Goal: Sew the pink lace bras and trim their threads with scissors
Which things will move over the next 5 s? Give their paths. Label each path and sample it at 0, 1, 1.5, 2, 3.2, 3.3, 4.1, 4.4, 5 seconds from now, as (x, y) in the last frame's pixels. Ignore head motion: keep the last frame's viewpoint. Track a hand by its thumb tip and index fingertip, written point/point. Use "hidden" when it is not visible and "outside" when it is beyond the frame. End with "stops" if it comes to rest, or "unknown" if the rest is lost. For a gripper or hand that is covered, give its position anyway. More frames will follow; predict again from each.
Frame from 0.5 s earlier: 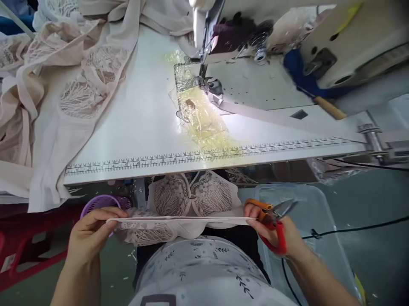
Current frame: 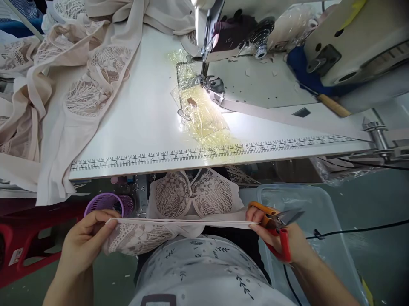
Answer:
pink lace bra: (167, 231) (186, 210) (186, 213) (184, 218) (173, 232) (173, 233) (169, 240) (169, 241) (153, 242)
red and orange scissors: (276, 224) (256, 207) (265, 212) (270, 215) (182, 213) (183, 214) (175, 219) (175, 219) (179, 230)
left hand: (117, 223)/(111, 225) (175, 183)/(178, 182) (177, 196)/(179, 199) (173, 209)/(178, 209) (173, 219)/(174, 222) (172, 219)/(174, 223) (166, 221)/(164, 223) (165, 222)/(163, 225) (134, 225)/(138, 229)
right hand: (251, 222)/(257, 227) (242, 205)/(248, 208) (247, 209)/(251, 211) (249, 212)/(252, 214) (183, 223)/(187, 218) (183, 224)/(191, 220) (177, 227)/(189, 225) (178, 229)/(189, 226) (183, 232)/(193, 232)

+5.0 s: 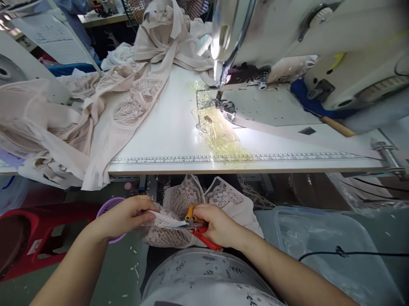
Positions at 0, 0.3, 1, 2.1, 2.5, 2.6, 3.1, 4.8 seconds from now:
pink lace bra: (169, 231) (166, 231) (176, 225) (176, 234) (180, 236) (182, 238) (182, 240) (173, 217)
red and orange scissors: (193, 225) (195, 228) (209, 221) (212, 236) (219, 235) (221, 230) (224, 236) (273, 215)
left hand: (155, 213)/(157, 219) (153, 216)/(149, 221) (159, 204)/(158, 206) (168, 211)/(164, 211) (164, 213)/(160, 218) (163, 214)/(158, 219) (167, 213)/(164, 217) (121, 198)/(112, 198)
right hand: (196, 229)/(206, 227) (194, 233)/(206, 230) (197, 231)/(217, 225) (200, 241)/(218, 239) (202, 242)/(214, 238) (203, 243)/(211, 238) (205, 246)/(213, 241) (249, 213)/(251, 213)

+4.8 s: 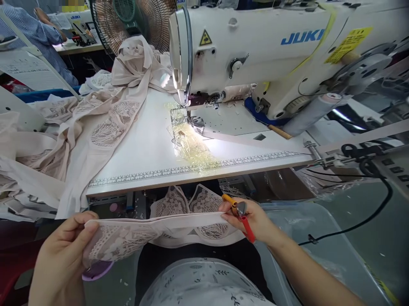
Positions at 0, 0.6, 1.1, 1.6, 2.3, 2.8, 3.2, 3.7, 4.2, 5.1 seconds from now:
pink lace bra: (153, 232) (150, 239) (200, 226) (142, 180) (154, 171) (156, 175) (155, 185) (185, 189) (149, 175) (144, 175)
red and orange scissors: (242, 214) (243, 219) (260, 215) (229, 146) (227, 144) (238, 151) (256, 165) (253, 161) (231, 140) (227, 143)
right hand: (222, 216)/(225, 215) (224, 218)/(227, 217) (231, 212)/(234, 205) (219, 154)/(222, 152) (219, 147)/(220, 149) (225, 151)/(225, 153) (235, 168)/(237, 168) (232, 170)/(233, 165) (220, 151)/(224, 145) (221, 148)/(224, 150)

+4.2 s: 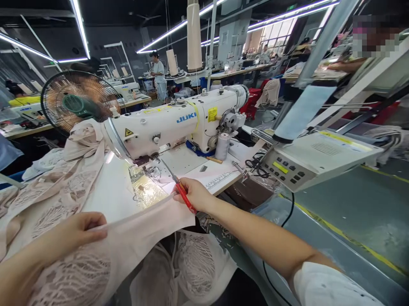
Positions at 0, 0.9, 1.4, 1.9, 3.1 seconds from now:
pink lace bra: (109, 259) (102, 262) (164, 287) outside outside
red and orange scissors: (180, 187) (178, 191) (222, 232) (216, 261) outside
left hand: (109, 234)/(99, 239) (112, 227)/(113, 234) (109, 299)/(115, 298) unknown
right hand: (175, 200)/(176, 194) (175, 197)/(178, 197) (211, 234)/(207, 236) (207, 267)/(213, 268) outside

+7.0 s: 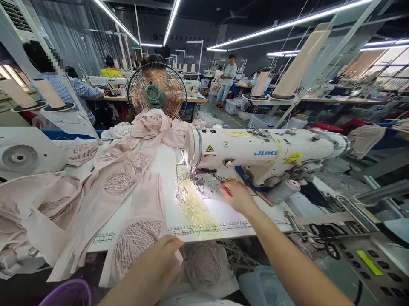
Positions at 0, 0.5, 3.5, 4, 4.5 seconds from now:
pink lace bra: (137, 234) (154, 246) hidden (179, 230) (194, 244)
left hand: (171, 259)/(182, 240) (147, 233)/(149, 220) unknown
right hand: (221, 189)/(218, 191) (163, 220)/(163, 213) (227, 222)/(225, 210) (199, 263)/(193, 254) (230, 290)/(229, 285)

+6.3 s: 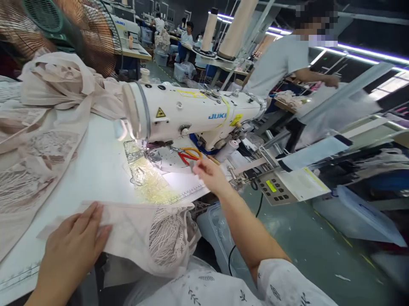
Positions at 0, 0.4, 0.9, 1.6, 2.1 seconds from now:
pink lace bra: hidden (144, 250) (136, 253) (135, 252) (139, 250)
small gray flat piece: (193, 166) (99, 199) (84, 205) (93, 205) (96, 205)
right hand: (194, 169)/(191, 170) (102, 203)/(102, 205) (87, 206)/(90, 209) (100, 208)/(100, 209) (104, 205)/(104, 206)

